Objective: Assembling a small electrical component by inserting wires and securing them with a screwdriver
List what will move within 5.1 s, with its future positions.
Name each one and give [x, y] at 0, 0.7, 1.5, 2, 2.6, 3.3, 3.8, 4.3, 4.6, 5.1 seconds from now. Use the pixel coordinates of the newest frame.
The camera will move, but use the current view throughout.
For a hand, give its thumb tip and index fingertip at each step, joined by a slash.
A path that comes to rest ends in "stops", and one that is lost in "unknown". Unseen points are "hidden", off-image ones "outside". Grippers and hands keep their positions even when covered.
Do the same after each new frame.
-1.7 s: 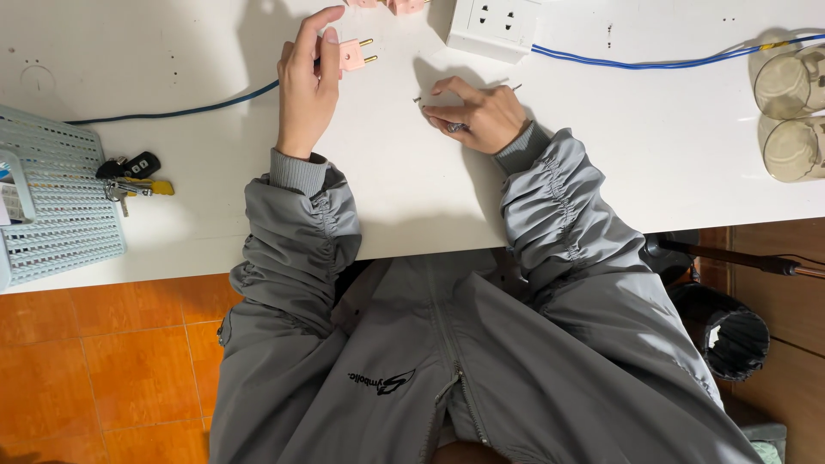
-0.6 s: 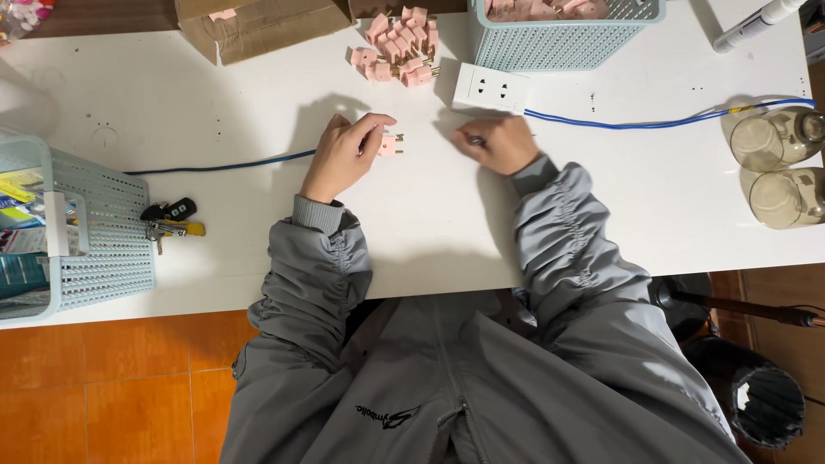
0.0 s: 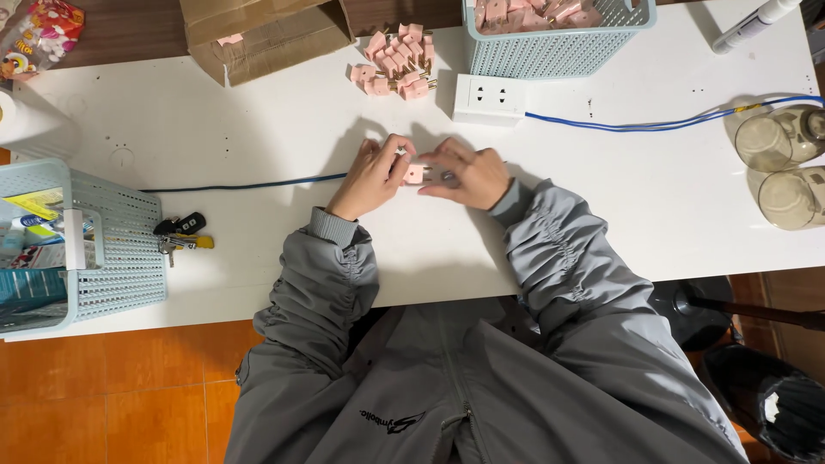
pink plug cover: [414, 173] [420, 177] [455, 151] stops
small clear-handled screwdriver: [449, 177] [445, 180] [479, 144] [487, 124] [456, 142] [445, 150] [430, 159] [429, 164] stops
left hand: [408, 159]/[411, 155] [414, 198]/[418, 158] [423, 193]/[421, 179] [424, 193]/[423, 179] [430, 184]/[418, 175] [431, 184]/[421, 174] [435, 189]/[410, 181] [433, 188]/[410, 182] [431, 190]/[412, 180] [430, 189]/[417, 177]
right hand: [419, 193]/[422, 161] [425, 192]/[424, 169] [459, 157]/[458, 133] [473, 133]/[479, 109] [447, 149]/[464, 117] [440, 155]/[445, 127] [435, 158]/[421, 141] [427, 167]/[420, 150] [426, 170]/[421, 150] [425, 174]/[421, 154]

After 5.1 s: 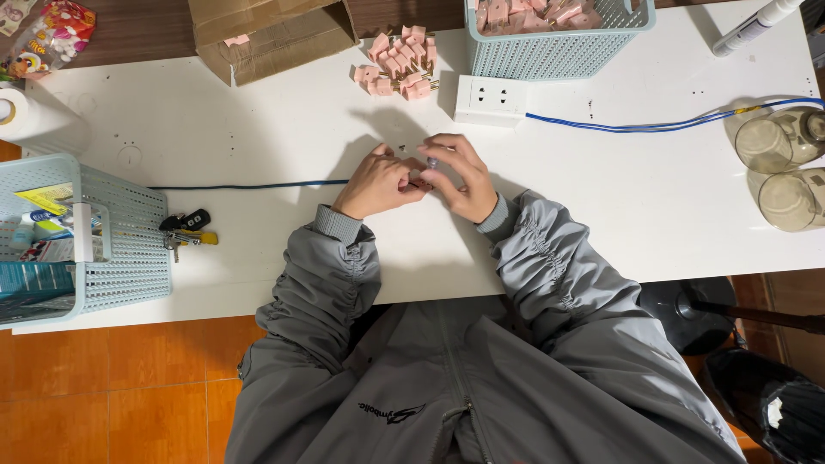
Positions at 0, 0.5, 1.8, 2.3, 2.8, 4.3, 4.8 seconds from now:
small clear-handled screwdriver: [432, 164] [495, 121] [498, 142] [500, 154] [496, 149] [454, 178] [452, 177]
left hand: [431, 187]/[418, 175] [425, 163]/[421, 149] [357, 134]/[370, 127] [347, 125]/[359, 140] [350, 124]/[363, 145] [425, 188]/[416, 180] [419, 192]/[415, 180]
right hand: [425, 171]/[421, 150] [489, 118]/[481, 94] [484, 127]/[478, 123] [484, 123]/[491, 160] [485, 122]/[495, 154] [427, 182]/[432, 171] [424, 179]/[432, 174]

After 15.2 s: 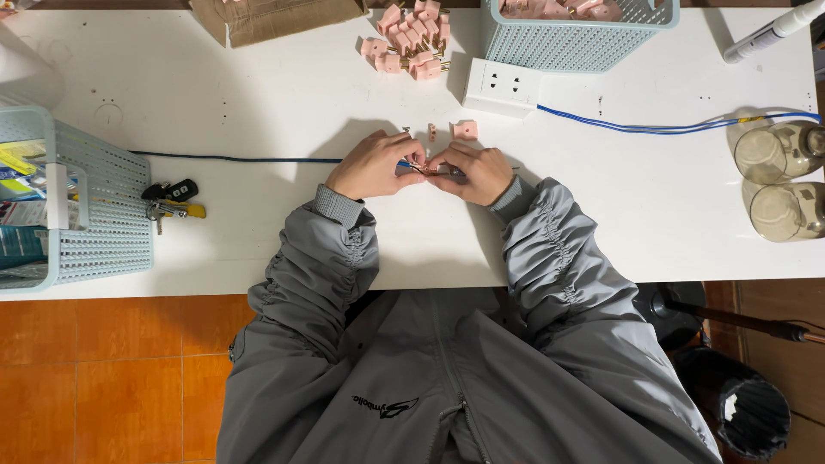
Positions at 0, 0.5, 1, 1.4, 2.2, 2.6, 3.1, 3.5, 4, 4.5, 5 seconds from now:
left hand: [420, 180]/[419, 164] [415, 157]/[413, 153] [420, 161]/[402, 162] [420, 161]/[407, 163] [419, 165]/[415, 160] [422, 162]/[409, 160] [421, 167]/[409, 166] [426, 167]/[410, 166] [425, 164]/[403, 164] stops
right hand: [429, 179]/[432, 169] [439, 174]/[444, 149] [433, 176]/[438, 153] [433, 175]/[437, 155] [436, 165]/[431, 157] [430, 180]/[436, 158] [430, 180]/[435, 160] [433, 171]/[440, 144] [433, 164]/[431, 156] [437, 161]/[430, 154] [432, 171]/[428, 165]

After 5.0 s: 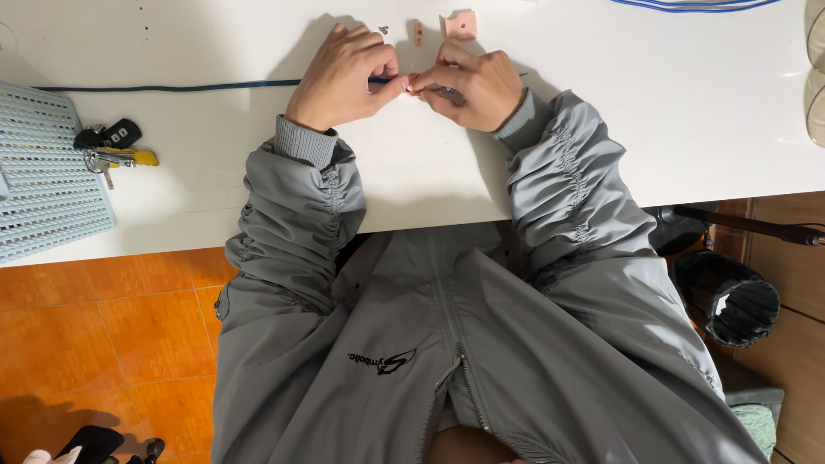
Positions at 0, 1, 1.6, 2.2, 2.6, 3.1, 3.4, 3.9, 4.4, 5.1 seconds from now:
small clear-handled screwdriver: [456, 97] [460, 78] [489, 13] [502, 4] [462, 37] [448, 44] [441, 55] [451, 62] [451, 67] [444, 68]
dark blue cable: [187, 88] [182, 90] [205, 91] stops
left hand: [405, 80]/[381, 81] [386, 73]/[365, 79] [421, 49]/[416, 29] [432, 88]/[430, 70] [433, 90]/[417, 75] [431, 94]/[413, 76] stops
right hand: [418, 90]/[414, 82] [427, 92]/[434, 64] [486, 18]/outside [508, 11]/outside [463, 44]/[464, 10] [445, 52]/[453, 7] [450, 47]/[433, 13] [446, 59]/[438, 36] [437, 74]/[437, 45] [439, 72]/[431, 45]

